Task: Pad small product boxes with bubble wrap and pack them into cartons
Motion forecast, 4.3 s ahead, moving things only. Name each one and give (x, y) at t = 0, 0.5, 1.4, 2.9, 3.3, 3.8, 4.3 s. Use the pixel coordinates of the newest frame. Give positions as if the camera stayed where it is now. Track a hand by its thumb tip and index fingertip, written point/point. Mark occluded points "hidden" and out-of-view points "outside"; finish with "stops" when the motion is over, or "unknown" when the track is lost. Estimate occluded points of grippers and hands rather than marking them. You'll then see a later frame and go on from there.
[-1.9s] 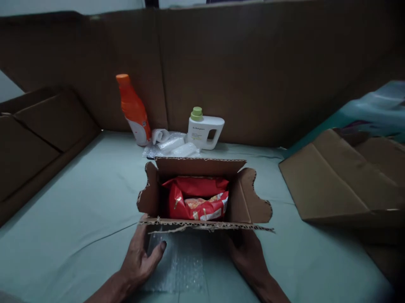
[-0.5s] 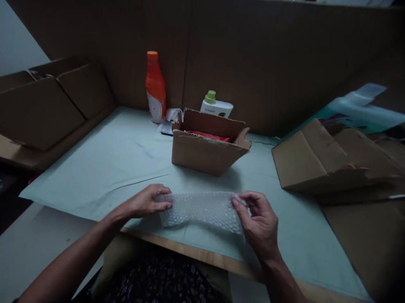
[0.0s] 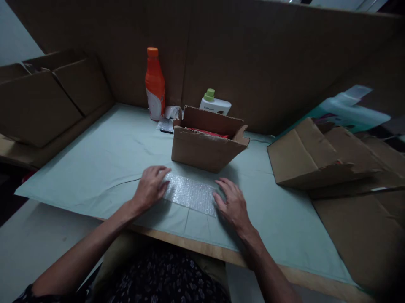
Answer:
cardboard box with red snack bag: (207, 141) (207, 141) (207, 141) (207, 141) (207, 141) (207, 141) (205, 132)
bubble wrap strip: (192, 194) (191, 193) (191, 198) (179, 201) (179, 195) (183, 205) (224, 167)
left hand: (167, 181)/(172, 172) (171, 167)/(170, 151) (159, 192)/(160, 193) (172, 218)/(178, 201) (172, 198)/(172, 186) (177, 209)/(176, 189) (177, 136)/(184, 131)
right hand: (214, 192)/(212, 182) (227, 179)/(228, 169) (213, 190)/(213, 192) (187, 213)/(180, 210) (186, 209)/(182, 201) (190, 212)/(188, 200) (238, 171)/(235, 168)

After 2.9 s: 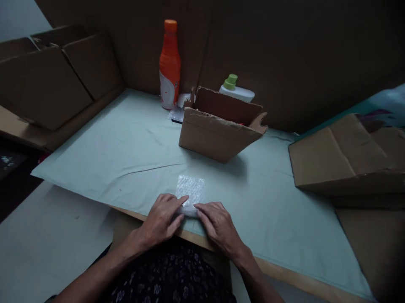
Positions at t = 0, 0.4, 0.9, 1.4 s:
bubble wrap strip: (190, 197) (190, 190) (194, 201) (248, 166)
left hand: (181, 213)/(189, 196) (182, 193)/(182, 180) (187, 205)/(186, 184) (193, 126)/(202, 121)
right hand: (198, 209)/(191, 205) (196, 205)/(192, 196) (201, 209)/(199, 195) (265, 172)/(260, 167)

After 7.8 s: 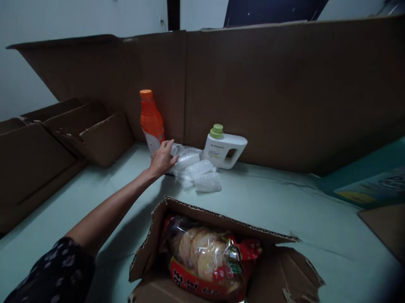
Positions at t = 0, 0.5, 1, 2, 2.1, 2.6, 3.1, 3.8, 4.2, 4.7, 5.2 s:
cardboard box with rice cracker pack: (215, 261) (215, 261) (215, 261) (215, 261) (215, 261) (215, 261) (209, 221) (206, 218) stops
bubble wrap strip: (175, 155) (159, 213) outside outside outside outside outside outside outside outside outside

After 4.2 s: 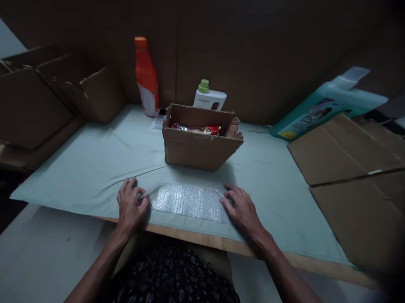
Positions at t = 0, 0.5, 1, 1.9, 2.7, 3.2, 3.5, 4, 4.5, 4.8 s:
bubble wrap strip: (187, 201) (192, 240) (189, 204) (190, 201) (188, 199) (188, 216) (200, 211) (233, 128) (220, 142) (224, 146)
left hand: (144, 195)/(143, 195) (185, 178)/(192, 171) (176, 224)/(176, 200) (177, 213)/(180, 197) (179, 201)/(178, 188) (182, 213)/(176, 191) (186, 204)/(186, 185) (178, 144)/(187, 138) (176, 145)/(186, 130) (171, 157)/(159, 138)
right hand: (221, 196)/(223, 198) (205, 293)/(195, 283) (222, 227)/(205, 211) (203, 220)/(199, 209) (192, 215)/(188, 205) (196, 216)/(195, 197) (205, 210)/(203, 211) (245, 128)/(240, 127) (231, 138)/(222, 134) (231, 162)/(232, 156)

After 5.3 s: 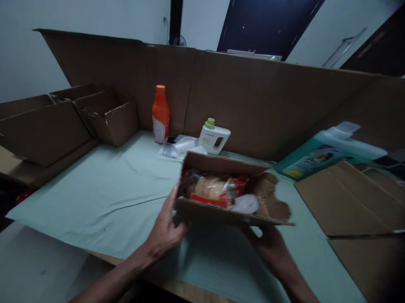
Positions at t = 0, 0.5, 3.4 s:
cardboard box with rice cracker pack: (225, 195) (185, 177) (143, 145)
bubble wrap strip: (245, 205) (205, 173) hidden
cardboard box with red packets: (373, 268) hidden (386, 284)
left hand: (187, 213)/(181, 185) (158, 209)/(144, 184) (192, 241)/(195, 223)
right hand: (240, 215)/(240, 210) (205, 194)/(208, 190) (385, 282)/(374, 278)

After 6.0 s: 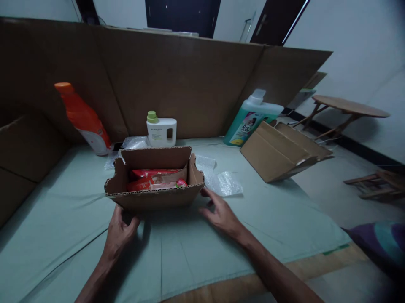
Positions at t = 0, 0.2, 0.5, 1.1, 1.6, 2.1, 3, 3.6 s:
cardboard box with red packets: (155, 181) (152, 183) (152, 172) (156, 171) stops
bubble wrap strip: (220, 180) (220, 180) (209, 171) (165, 279) (182, 249) (139, 227) (132, 236) (159, 250)
left hand: (138, 214)/(133, 204) (136, 214)/(132, 203) (135, 206)/(124, 192) (133, 260)/(133, 235) (173, 278)/(185, 242) (76, 262)/(103, 234) (118, 216)/(112, 196) (132, 300)/(139, 300)
right hand: (203, 210)/(199, 192) (184, 208)/(181, 191) (199, 182)/(197, 169) (163, 257)/(155, 226) (192, 206)/(189, 198) (201, 217)/(200, 207) (179, 187)/(178, 181) (172, 187)/(168, 185)

